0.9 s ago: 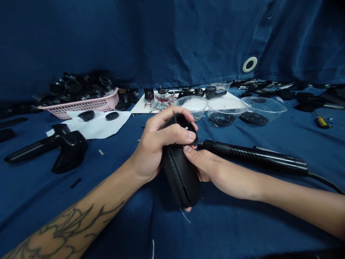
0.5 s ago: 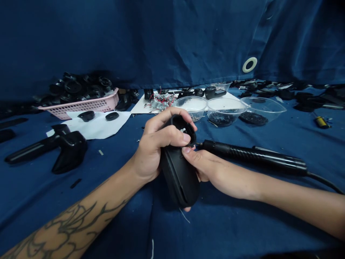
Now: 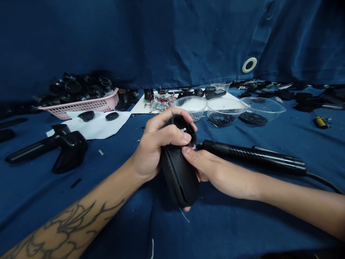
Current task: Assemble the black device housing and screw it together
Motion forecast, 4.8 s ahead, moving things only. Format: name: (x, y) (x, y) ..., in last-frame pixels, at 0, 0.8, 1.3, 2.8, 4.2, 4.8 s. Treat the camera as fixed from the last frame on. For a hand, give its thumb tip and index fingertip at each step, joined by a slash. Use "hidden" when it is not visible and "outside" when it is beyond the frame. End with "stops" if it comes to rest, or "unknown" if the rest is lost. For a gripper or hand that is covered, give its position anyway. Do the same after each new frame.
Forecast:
right hand: (186, 143)/(178, 204) (188, 146)/(182, 207) (187, 146)/(182, 207) (183, 148)/(195, 187) (181, 152)/(196, 185) (178, 156)/(191, 189)

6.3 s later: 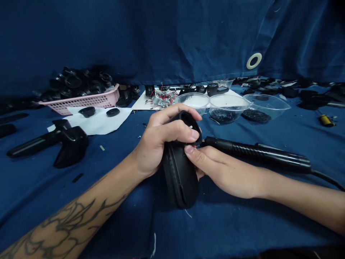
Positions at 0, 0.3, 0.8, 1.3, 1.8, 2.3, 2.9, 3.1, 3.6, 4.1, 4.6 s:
left hand: (196, 132)/(198, 120) (196, 133)/(199, 121) (196, 135)/(200, 121) (198, 135)/(200, 121) (202, 135)/(200, 122) stops
right hand: (184, 148)/(190, 200) (183, 150)/(189, 198) (181, 152)/(190, 188) (182, 150)/(191, 201) (183, 150)/(192, 202) stops

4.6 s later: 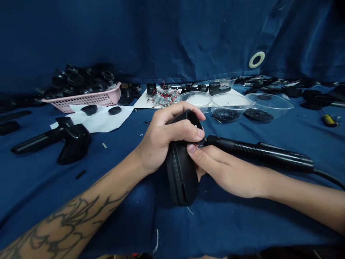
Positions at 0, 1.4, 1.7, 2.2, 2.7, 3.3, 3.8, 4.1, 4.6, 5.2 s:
left hand: (204, 132)/(205, 121) (205, 135)/(208, 123) (206, 133)/(206, 121) (191, 133)/(203, 122) (195, 134)/(205, 123) (198, 135)/(205, 123) (206, 136)/(207, 126) (207, 136)/(210, 127) (206, 138)/(209, 129) (209, 138)/(208, 130)
right hand: (187, 148)/(195, 201) (187, 151)/(195, 198) (186, 151)/(196, 198) (185, 151)/(189, 198) (183, 155)/(190, 201) (182, 154)/(189, 200) (184, 156)/(189, 200) (182, 159)/(188, 201) (183, 160)/(188, 201) (184, 156)/(188, 199)

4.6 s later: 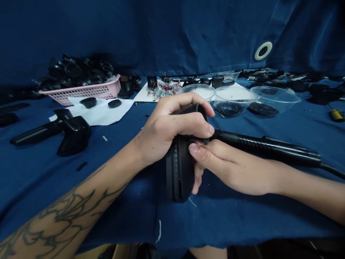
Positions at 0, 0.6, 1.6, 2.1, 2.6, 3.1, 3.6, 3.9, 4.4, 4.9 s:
left hand: (212, 128)/(214, 118) (215, 128)/(214, 120) (214, 127)/(213, 120) (218, 128)/(215, 122) (217, 127)/(215, 122) (217, 126)/(216, 122) (217, 127)/(219, 123) (217, 125)/(221, 122) (217, 126)/(221, 122) (216, 125)/(218, 122)

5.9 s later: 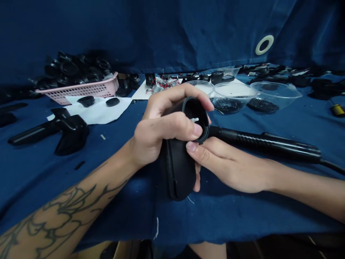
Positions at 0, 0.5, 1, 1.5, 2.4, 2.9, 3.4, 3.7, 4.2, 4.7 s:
black angled device housing: (181, 147) (181, 147) (187, 128) (191, 116) (182, 120) (177, 120) (171, 124) (177, 116) (183, 133) (179, 129)
left hand: (208, 127)/(213, 111) (202, 128)/(208, 111) (189, 115)/(204, 86) (191, 140)/(204, 98) (169, 86)/(187, 104) (164, 80)/(183, 106) unknown
right hand: (183, 145)/(192, 190) (179, 147)/(193, 190) (187, 133)/(203, 146) (195, 126)/(216, 128) (190, 130)/(202, 135) (185, 136)/(192, 137) (183, 137)/(183, 134) (185, 129)/(187, 134) (185, 128)/(194, 160) (187, 122)/(178, 156)

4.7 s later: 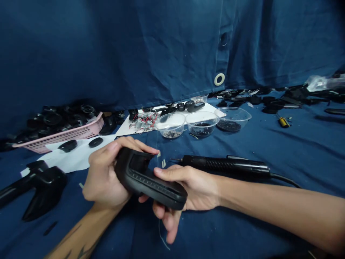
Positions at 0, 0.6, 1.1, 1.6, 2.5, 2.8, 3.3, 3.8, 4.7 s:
black angled device housing: (146, 180) (161, 153) (162, 155) (148, 171) (159, 168) (163, 175) (164, 177) (160, 153) (161, 161)
left hand: (121, 140)/(146, 165) (169, 169)/(164, 141) (171, 169)/(161, 142) (119, 136)/(147, 153) (160, 148)/(166, 150) (166, 148)/(167, 146) (158, 142)/(167, 144) (168, 165)/(167, 137) (153, 151)/(150, 131)
right hand: (153, 170)/(148, 204) (172, 157)/(166, 144) (173, 158)/(165, 141) (156, 185)/(155, 167) (166, 157)/(164, 168) (167, 149)/(160, 169) (166, 148)/(156, 169) (159, 157)/(159, 146) (167, 145)/(159, 151)

